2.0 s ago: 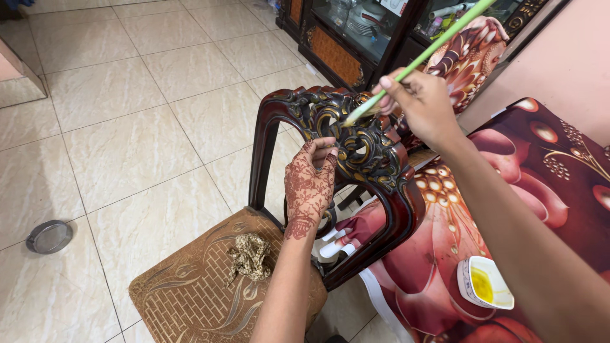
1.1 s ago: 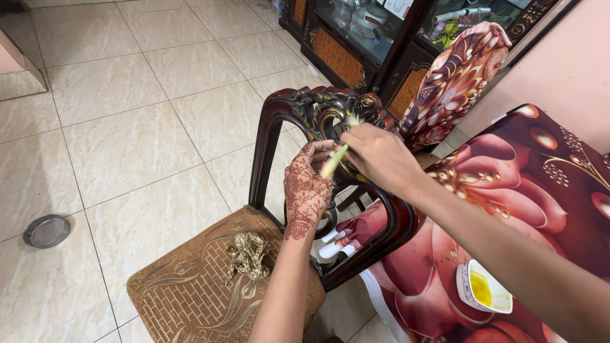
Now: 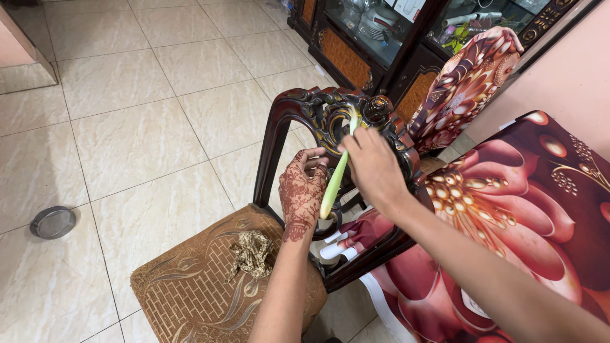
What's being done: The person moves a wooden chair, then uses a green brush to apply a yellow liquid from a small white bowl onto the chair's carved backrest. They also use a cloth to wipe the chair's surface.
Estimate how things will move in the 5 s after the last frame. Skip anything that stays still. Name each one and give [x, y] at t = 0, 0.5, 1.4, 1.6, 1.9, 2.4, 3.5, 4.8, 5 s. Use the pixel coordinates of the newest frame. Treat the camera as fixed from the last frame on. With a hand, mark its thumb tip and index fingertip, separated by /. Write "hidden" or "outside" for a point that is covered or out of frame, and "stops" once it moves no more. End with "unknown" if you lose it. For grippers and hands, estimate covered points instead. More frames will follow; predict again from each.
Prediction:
green long-handled brush: [341, 167] [385, 219] [350, 182] [345, 191] [339, 195] [334, 168] [333, 172] [332, 176] [332, 183]
left hand: [324, 165]/[322, 150] [333, 171]/[332, 158] [354, 194]/[353, 179] [352, 206]/[352, 187] [346, 209]/[347, 191] [342, 179]/[338, 161] [333, 183]/[337, 169] [330, 176]/[338, 173] [332, 179]/[338, 177]
right hand: [346, 154]/[344, 146] [369, 204]/[376, 195] [359, 180]/[356, 168] [358, 186]/[359, 176] [356, 192]/[358, 183] [348, 160]/[344, 147] [352, 172]/[348, 157] [368, 198]/[368, 170] [367, 201]/[367, 173]

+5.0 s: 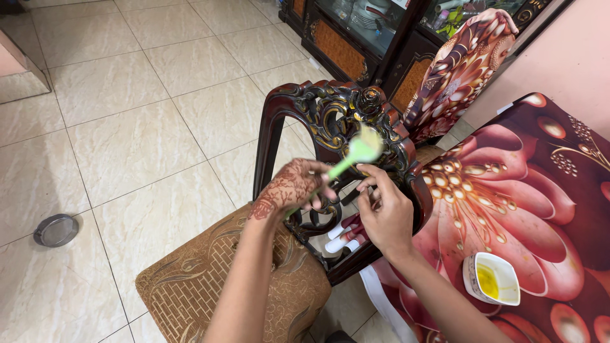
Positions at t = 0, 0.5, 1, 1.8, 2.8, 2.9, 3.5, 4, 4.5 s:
green long-handled brush: [328, 177] [327, 177] [335, 180] [345, 190] [352, 185] [348, 181] [344, 180] [343, 170] [342, 179]
left hand: [328, 174]/[334, 171] [327, 175]/[333, 172] [337, 177]/[343, 178] [345, 189]/[353, 188] [353, 182]/[362, 181] [350, 177]/[358, 176] [345, 179]/[351, 177] [343, 170]/[350, 167] [342, 178]/[349, 178]
right hand: [364, 193]/[362, 166] [365, 193]/[363, 170] [364, 186]/[357, 156] [368, 184]/[370, 173] [374, 175]/[377, 164] [371, 170]/[373, 158] [364, 171]/[367, 161] [360, 158]/[363, 148] [358, 171]/[364, 162]

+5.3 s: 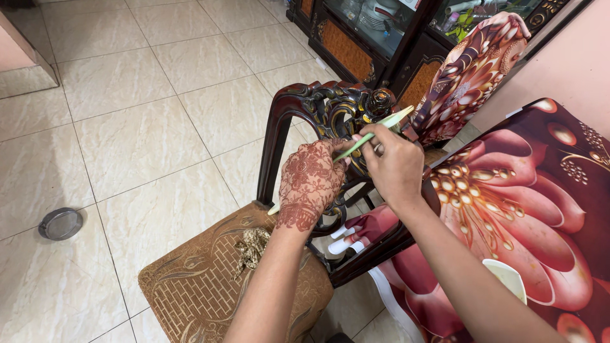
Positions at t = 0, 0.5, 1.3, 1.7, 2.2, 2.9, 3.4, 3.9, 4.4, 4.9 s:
green long-handled brush: [341, 156] [333, 161] [340, 166] [356, 143] [488, 86] [431, 114] [510, 118] [521, 108] [522, 132] [522, 131]
left hand: [345, 163]/[352, 146] [333, 165]/[334, 156] [341, 169]/[343, 161] [351, 88]/[337, 94] [330, 123]/[325, 128] [343, 151]/[341, 154] [345, 156]/[343, 156] [349, 162]/[349, 158] stops
right hand: [358, 138]/[364, 134] [343, 156]/[345, 147] [354, 162]/[350, 144] [381, 129]/[377, 121] [421, 89]/[422, 90] [404, 110]/[402, 110] [459, 125]/[441, 135] [453, 112]/[432, 119] [456, 137]/[437, 144] [447, 129]/[427, 136]

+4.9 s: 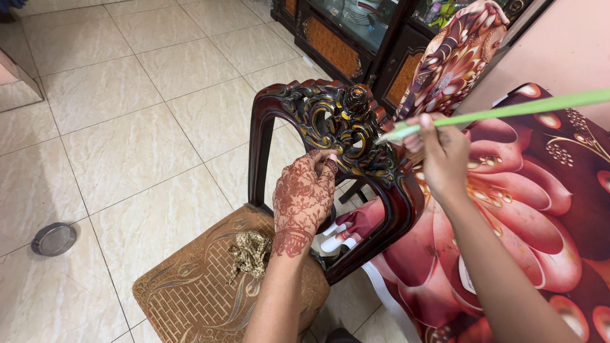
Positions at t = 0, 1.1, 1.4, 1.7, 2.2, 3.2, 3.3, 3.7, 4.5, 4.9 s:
green long-handled brush: [496, 113] [499, 108] [502, 110] [489, 114] [505, 106] [474, 74] [476, 74] [498, 82] [507, 119] [480, 95]
left hand: [334, 157]/[334, 153] [337, 163]/[337, 157] [338, 162]/[337, 159] [340, 163]/[339, 160] [343, 164]/[341, 162] [337, 163]/[338, 161] [338, 164]/[338, 161] [337, 164]/[338, 161] [340, 168]/[341, 166] [340, 168]/[342, 166]
right hand: [425, 116]/[407, 125] [443, 111]/[421, 122] [451, 108]/[429, 119] [434, 121]/[410, 132] [445, 105]/[429, 113] [413, 99]/[397, 111] [418, 96]/[399, 109] [449, 84]/[428, 96] [456, 128]/[440, 143] [432, 120]/[421, 137]

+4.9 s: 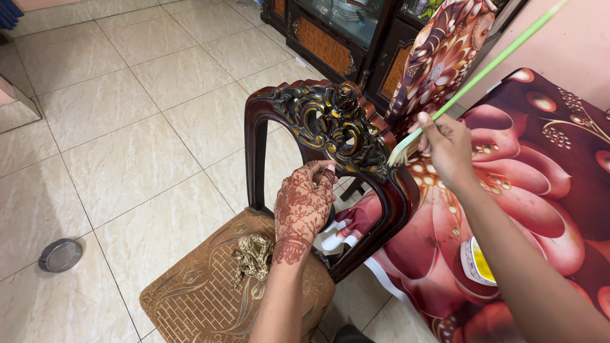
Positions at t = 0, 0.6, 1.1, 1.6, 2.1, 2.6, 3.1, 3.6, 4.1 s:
green long-handled brush: [467, 87] [470, 96] [483, 94] [499, 125] [491, 131] [494, 153] [487, 172] [366, 251] [332, 227]
left hand: [332, 168]/[335, 166] [334, 169]/[336, 166] [334, 170]/[335, 167] [334, 171]/[336, 168] [334, 173]/[336, 169] [333, 177]/[335, 173] [331, 178]/[333, 175] [366, 187]/[357, 196] [364, 180]/[360, 175]
right hand: [422, 114]/[412, 132] [420, 121]/[408, 136] [437, 114]/[420, 129] [451, 132]/[427, 144] [439, 160]/[431, 175] [446, 151]/[423, 159] [440, 173]/[424, 175] [361, 227]/[362, 215] [365, 224]/[364, 209]

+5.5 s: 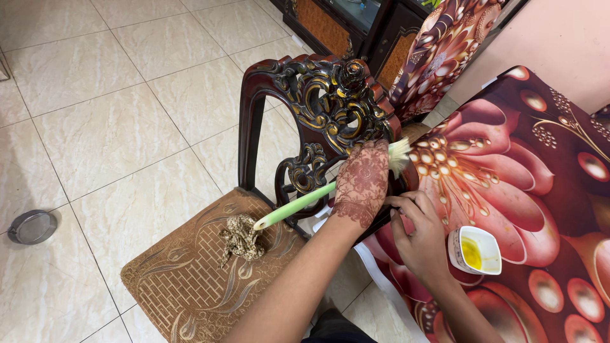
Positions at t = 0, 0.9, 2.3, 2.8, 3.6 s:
left hand: [380, 168]/[381, 145] [379, 174]/[380, 152] [382, 183]/[384, 157] [381, 176]/[384, 153] [378, 156]/[379, 127]

